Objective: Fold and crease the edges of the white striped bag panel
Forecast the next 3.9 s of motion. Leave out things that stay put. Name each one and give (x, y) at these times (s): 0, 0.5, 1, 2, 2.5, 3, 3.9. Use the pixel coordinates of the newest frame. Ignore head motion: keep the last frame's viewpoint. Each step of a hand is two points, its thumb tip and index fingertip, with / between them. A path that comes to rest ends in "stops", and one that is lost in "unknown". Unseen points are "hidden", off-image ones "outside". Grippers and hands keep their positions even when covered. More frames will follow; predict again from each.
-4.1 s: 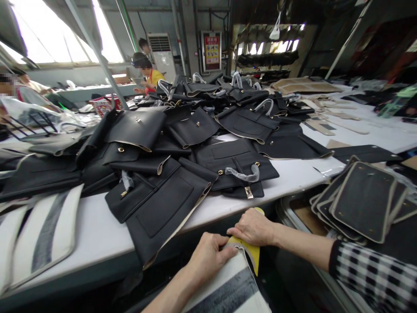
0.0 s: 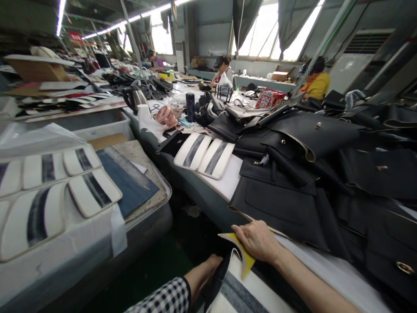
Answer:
white bag panel with dark stripe and black side: (242, 294) (239, 294) (241, 293) hidden hidden (230, 274) (256, 308)
yellow plastic creasing tool: (244, 251) (241, 251) (244, 253) hidden hidden (248, 256) (258, 250)
right hand: (235, 225)/(245, 241) (227, 230)/(241, 240) (227, 233)/(240, 242) (231, 243)/(238, 247) unknown

